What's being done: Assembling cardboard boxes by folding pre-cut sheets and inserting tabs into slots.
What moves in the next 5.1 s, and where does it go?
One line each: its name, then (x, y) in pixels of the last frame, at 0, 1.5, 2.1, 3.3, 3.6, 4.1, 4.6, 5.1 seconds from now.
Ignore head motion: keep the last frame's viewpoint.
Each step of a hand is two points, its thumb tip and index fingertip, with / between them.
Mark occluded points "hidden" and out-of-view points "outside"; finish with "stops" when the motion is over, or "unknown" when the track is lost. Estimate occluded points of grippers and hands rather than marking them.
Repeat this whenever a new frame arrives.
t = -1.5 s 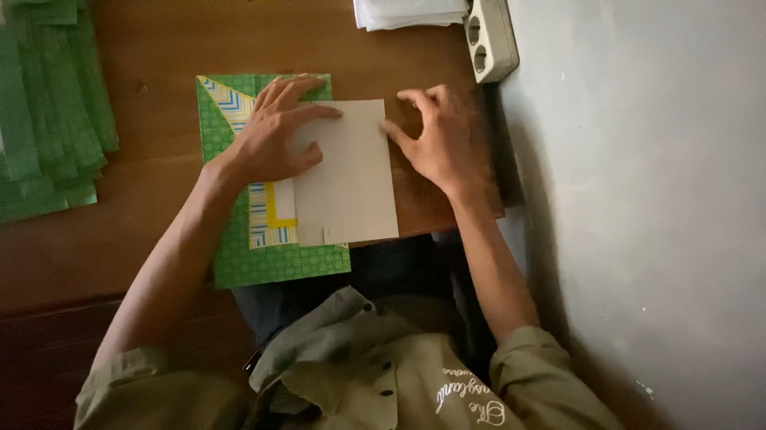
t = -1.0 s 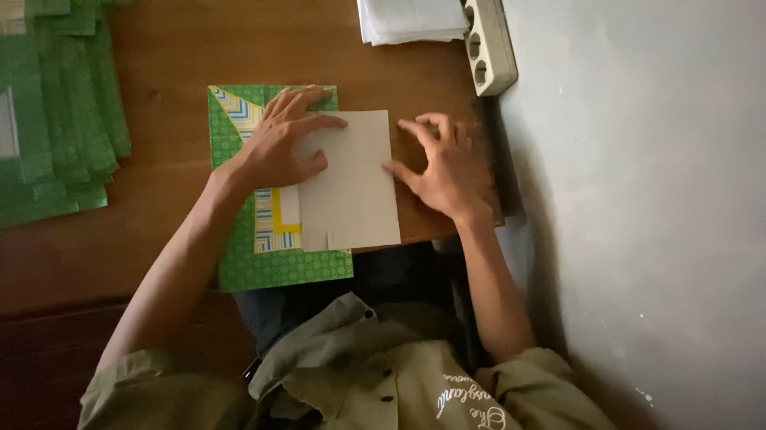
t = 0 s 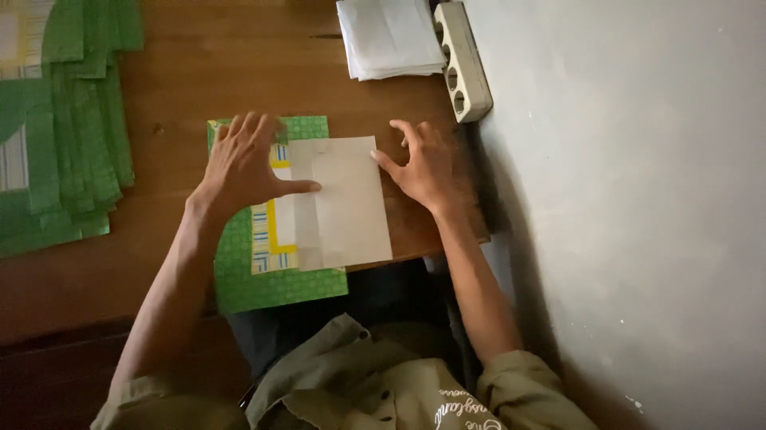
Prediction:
green and white cardboard box blank: (302, 209) (370, 178) (272, 167) (255, 121) (252, 119) (251, 109) (223, 99) (215, 86)
left hand: (314, 188)/(285, 141) (329, 214)/(307, 147) (147, 206)/(92, 154) (334, 208)/(329, 120) (327, 188)/(329, 124) (320, 124)/(322, 119) (294, 113)/(294, 84) (290, 100)/(296, 84)
right hand: (376, 155)/(394, 127) (421, 160)/(424, 133) (413, 163)/(425, 129) (386, 153)/(367, 146) (338, 137)/(349, 137) (361, 188)/(352, 157) (334, 118)/(321, 124) (335, 124)/(321, 127)

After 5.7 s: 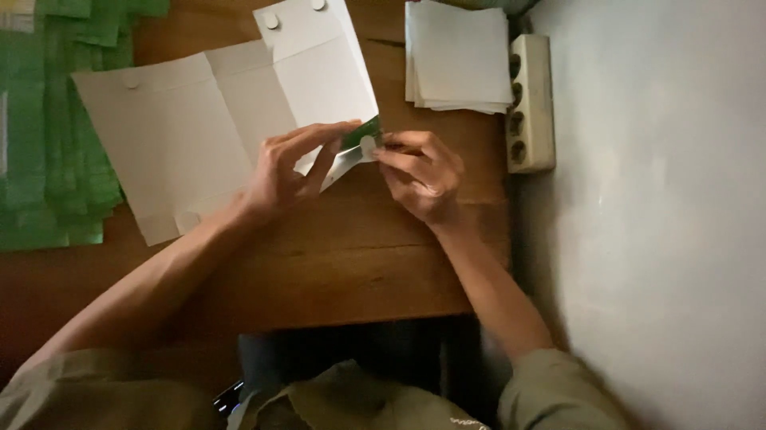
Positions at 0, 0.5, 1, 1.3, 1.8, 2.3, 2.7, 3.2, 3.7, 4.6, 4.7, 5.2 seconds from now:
green and white cardboard box blank: (251, 113) (243, 104) (252, 112) (253, 110) (254, 110) (250, 116) (249, 115) (248, 107) (305, 111) (290, 171) (280, 183) (419, 127)
left hand: (342, 138)/(361, 126) (339, 146)/(359, 134) (337, 148)/(360, 142) (336, 153)/(361, 144) (339, 160)/(362, 149) (357, 176)/(364, 150) (359, 173)/(368, 160) (363, 192)/(374, 172) (347, 204)/(369, 199) (138, 149)/(145, 166) (147, 156)/(152, 171) (228, 64)/(237, 12)
right hand: (382, 147)/(373, 155) (384, 148)/(375, 155) (384, 149)/(377, 156) (385, 146)/(377, 154) (387, 144)/(378, 153) (384, 150)/(380, 141) (386, 145)/(388, 141) (397, 135)/(390, 125) (443, 117)/(442, 72) (384, 130)/(367, 129) (374, 138)/(369, 115) (471, 169)/(509, 151)

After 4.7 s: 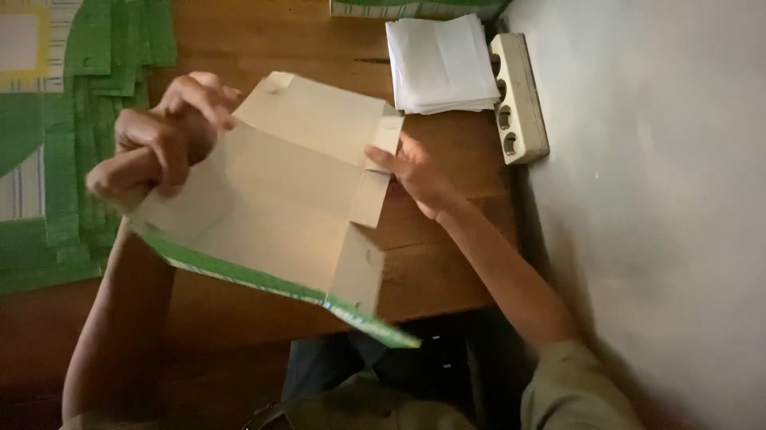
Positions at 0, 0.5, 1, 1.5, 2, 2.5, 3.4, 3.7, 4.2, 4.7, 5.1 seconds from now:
green and white cardboard box blank: (287, 197) (411, 132) (401, 150) (392, 146) (384, 122) (390, 118) (397, 117) stops
left hand: (167, 178)/(171, 191) (231, 92)/(235, 49) (321, 198)/(324, 182) (279, 203)/(293, 202) (308, 178)/(301, 174) (321, 153)/(326, 146) (334, 175)/(330, 177) (297, 131)/(292, 138) (304, 138)/(308, 143) (323, 152)/(327, 150) (322, 160)/(333, 154)
right hand: (369, 147)/(364, 129) (465, 164)/(500, 143) (441, 219)/(448, 245) (339, 241)/(327, 210) (345, 156)/(345, 151) (353, 142)/(351, 143) (355, 139)/(353, 150) (366, 129)/(363, 141) (346, 186)/(346, 184) (341, 182)/(333, 181) (346, 170)/(342, 175)

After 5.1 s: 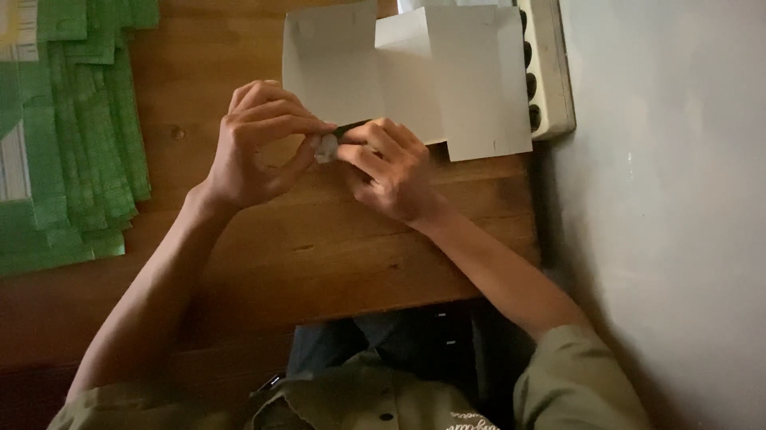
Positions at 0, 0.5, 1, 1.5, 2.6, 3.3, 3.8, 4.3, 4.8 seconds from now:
left hand: (318, 137)/(331, 130) (313, 139)/(328, 127) (314, 144)/(329, 132) (312, 143)/(329, 131) (319, 144)/(335, 127) (321, 148)/(337, 129) (346, 164)/(340, 129) (329, 142)/(327, 128) (328, 132)/(318, 133)

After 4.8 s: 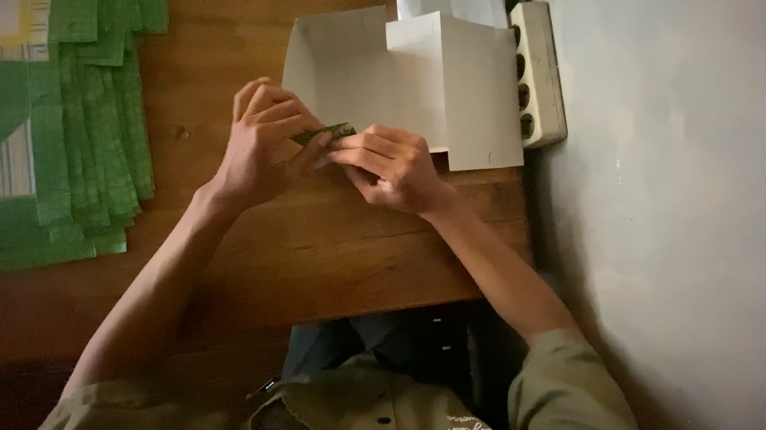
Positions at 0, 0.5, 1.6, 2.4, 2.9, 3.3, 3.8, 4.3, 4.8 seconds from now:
left hand: (331, 135)/(321, 136) (332, 135)/(327, 133) (304, 110)/(290, 134) (318, 122)/(297, 143) (316, 125)/(310, 132) (321, 132)/(327, 130) (322, 131)/(327, 127) (317, 123)/(310, 135) (305, 123)/(308, 120)
right hand: (338, 153)/(334, 159) (340, 154)/(339, 158) (335, 158)/(333, 163) (336, 156)/(334, 161) (341, 154)/(336, 155) (340, 153)/(340, 156) (337, 152)/(342, 158) (344, 145)/(349, 154) (347, 147)/(351, 149)

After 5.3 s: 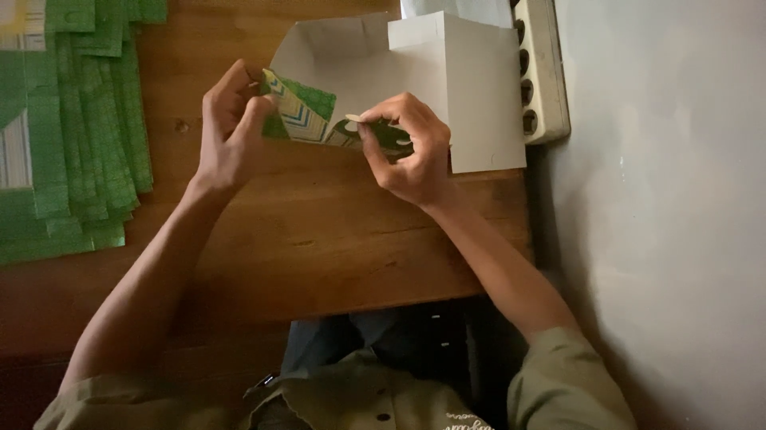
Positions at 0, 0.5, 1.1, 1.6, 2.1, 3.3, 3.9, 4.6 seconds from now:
left hand: (270, 98)/(262, 108) (315, 126)/(324, 107) (314, 134)/(344, 121) (323, 139)/(327, 131) (320, 140)/(327, 135) (343, 163)/(334, 130) (328, 132)/(327, 128) (343, 161)/(335, 135)
right hand: (361, 125)/(365, 123) (354, 145)/(347, 141) (337, 147)/(342, 141) (339, 153)/(344, 153) (342, 155)/(340, 151) (336, 148)/(348, 141) stops

